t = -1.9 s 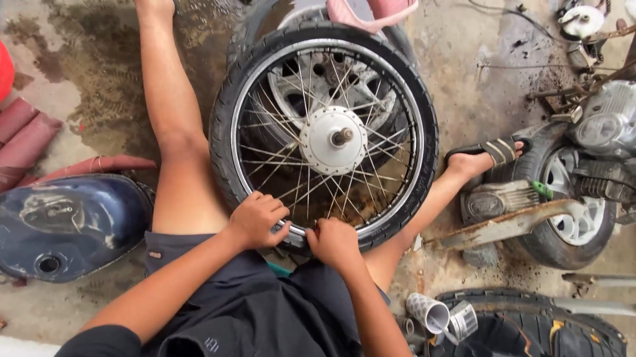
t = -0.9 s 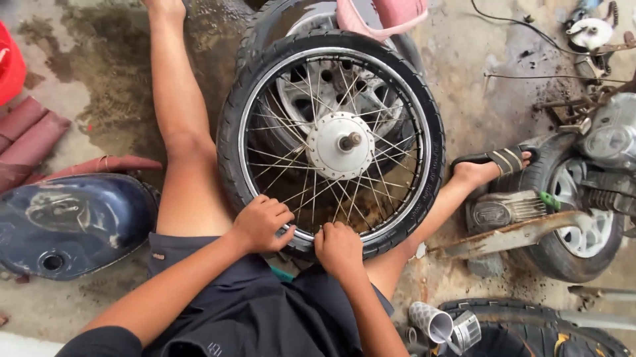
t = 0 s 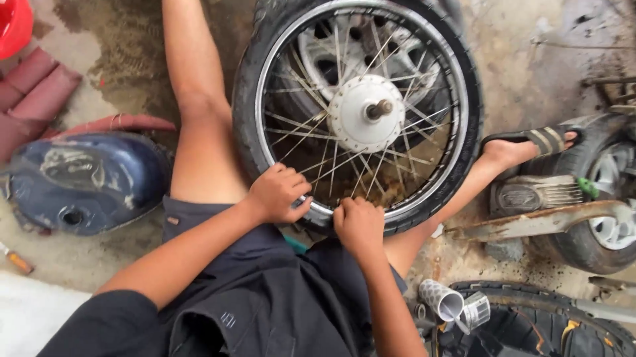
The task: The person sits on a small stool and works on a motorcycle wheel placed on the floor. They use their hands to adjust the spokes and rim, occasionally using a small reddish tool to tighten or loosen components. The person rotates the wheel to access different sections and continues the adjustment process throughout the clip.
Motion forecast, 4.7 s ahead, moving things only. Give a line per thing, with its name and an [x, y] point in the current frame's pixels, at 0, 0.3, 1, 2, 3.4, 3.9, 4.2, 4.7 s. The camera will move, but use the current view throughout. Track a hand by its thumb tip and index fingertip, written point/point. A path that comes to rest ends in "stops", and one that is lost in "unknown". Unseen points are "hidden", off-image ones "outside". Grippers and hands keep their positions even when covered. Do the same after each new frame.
small reddish piece of sandpaper: hidden [363, 201] [370, 207] [355, 212] [346, 212] hidden hidden hidden
left hand: [311, 198]/[307, 191] [312, 200]/[305, 192] [319, 203]/[319, 186] [351, 207]/[357, 182] [320, 194]/[321, 176] [323, 196]/[324, 179] [324, 195]/[326, 177] [325, 201]/[325, 179]
right hand: [340, 207]/[342, 209] [370, 207]/[356, 200] [370, 216]/[371, 202] [354, 219]/[353, 220] [343, 211]/[340, 209] [349, 204]/[346, 203] [350, 201]/[346, 202] [356, 204]/[353, 206]

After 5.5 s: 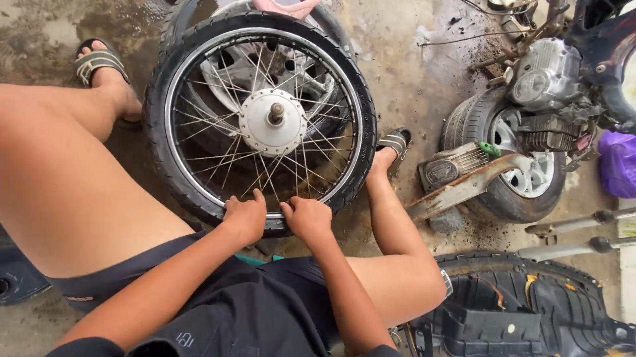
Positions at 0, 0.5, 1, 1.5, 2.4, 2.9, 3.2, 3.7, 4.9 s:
small reddish piece of sandpaper: hidden [283, 205] [276, 207] [301, 206] [303, 197] [299, 199] [294, 199] [294, 194] [300, 200]
left hand: [252, 223]/[255, 194] [257, 215]/[251, 192] [240, 216]/[243, 193] [263, 216]/[260, 214] [297, 190]/[292, 191] [294, 186]/[293, 180] [294, 185]/[293, 175] [295, 185]/[290, 174] [297, 185]/[303, 170]
right hand: [283, 206]/[294, 213] [274, 210]/[281, 201] [276, 207]/[273, 206] [292, 204]/[294, 205] [315, 193]/[307, 194] [307, 199]/[303, 198] [304, 201]/[293, 196] [299, 204]/[293, 195] [295, 208]/[296, 195]

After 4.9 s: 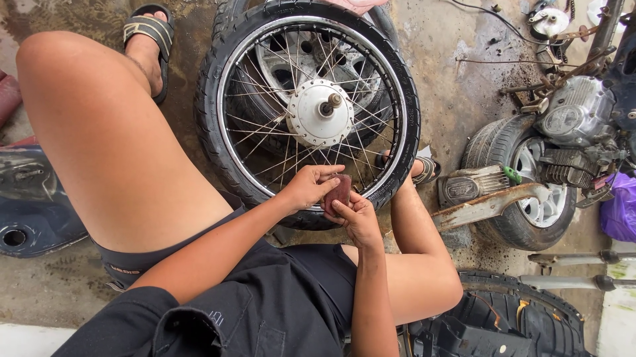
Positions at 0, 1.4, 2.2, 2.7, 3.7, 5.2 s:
small reddish piece of sandpaper: [338, 194] [359, 183] [356, 181] [356, 179] [359, 180] [358, 186]
left hand: [338, 180]/[345, 166] [347, 194]/[347, 188] [345, 193]/[347, 182] [342, 193]/[346, 182] [345, 190]/[348, 165] [348, 198]/[356, 185]
right hand: [332, 201]/[334, 189] [347, 191]/[350, 191] [348, 189]/[348, 188] [347, 186]/[349, 186] [361, 186]/[362, 185] [352, 186]/[351, 180]

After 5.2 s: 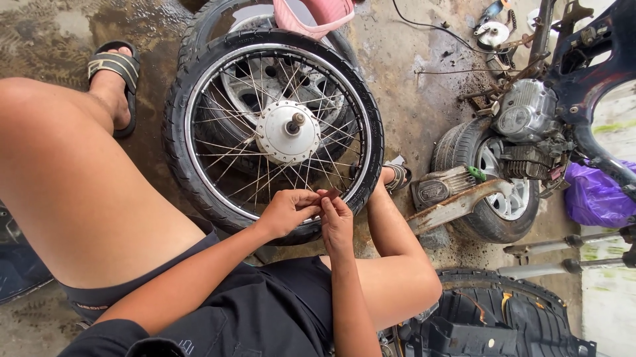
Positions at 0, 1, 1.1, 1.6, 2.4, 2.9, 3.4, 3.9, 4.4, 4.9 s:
small reddish piece of sandpaper: [329, 197] [324, 212] [325, 213] [324, 214] [329, 205] [305, 215] [299, 215] [293, 215] stops
left hand: [320, 210]/[326, 197] [313, 210]/[315, 214] [315, 213]/[315, 216] [310, 225]/[322, 221] [279, 244]/[297, 219] [271, 226]/[283, 204] [266, 232]/[280, 215] [268, 225]/[273, 214] stops
right hand: [324, 198]/[323, 192] [326, 214]/[318, 212] [327, 215]/[319, 214] [329, 219]/[330, 219] [331, 207]/[329, 205] [306, 210]/[304, 213] [303, 210]/[302, 211] [296, 213]/[295, 216] stops

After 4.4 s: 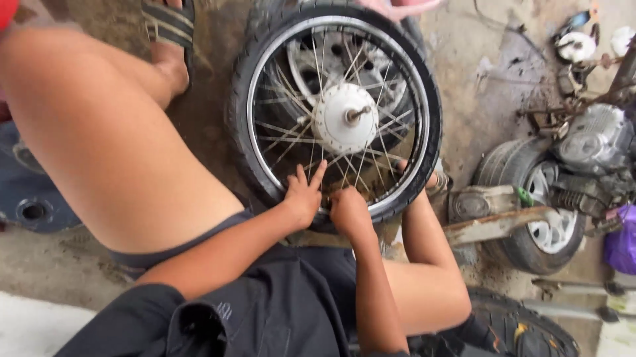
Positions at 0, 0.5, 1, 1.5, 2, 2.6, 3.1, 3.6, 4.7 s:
small reddish piece of sandpaper: [331, 199] [328, 199] [331, 203] [332, 205] [331, 202] [339, 191] [368, 187] [363, 191] [342, 207]
left hand: [306, 207]/[310, 194] [308, 208]/[308, 194] [308, 207]/[311, 192] [310, 210]/[310, 196] [308, 208]/[309, 196] [310, 208]/[311, 194] [335, 234]/[335, 201] [336, 234]/[332, 213] [320, 178]/[322, 154]
right hand: [334, 202]/[331, 204] [330, 201]/[328, 203] [336, 204]/[333, 204] [334, 205]/[330, 203] [335, 202]/[331, 204] [342, 187]/[340, 185] [378, 188]/[375, 184] [373, 192]/[371, 187] [346, 209]/[343, 206]

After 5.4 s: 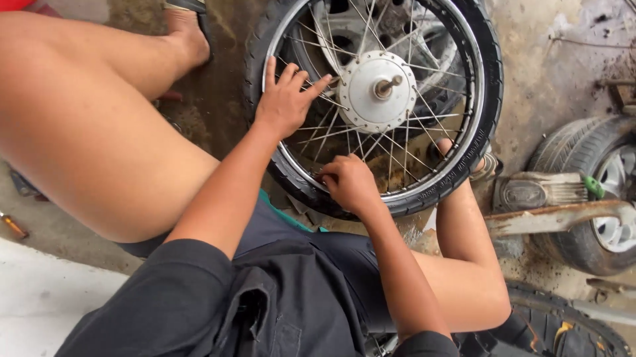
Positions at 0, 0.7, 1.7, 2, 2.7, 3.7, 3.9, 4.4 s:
small reddish piece of sandpaper: [320, 178] [315, 173] [316, 172] [325, 177] [322, 178] [343, 186] [327, 183] [368, 195]
left hand: [310, 97]/[331, 78] [308, 93]/[332, 75] [313, 93]/[332, 80] [314, 96]/[330, 83] [329, 105]/[334, 88] [347, 133]/[330, 102] [349, 140]/[330, 112] [358, 140]/[331, 110]
right hand: [329, 179]/[323, 179] [318, 176]/[315, 173] [319, 177]/[317, 171] [327, 180]/[321, 174] [324, 183]/[322, 177] [344, 191]/[340, 186] [328, 188]/[326, 183] [370, 198]/[365, 194]

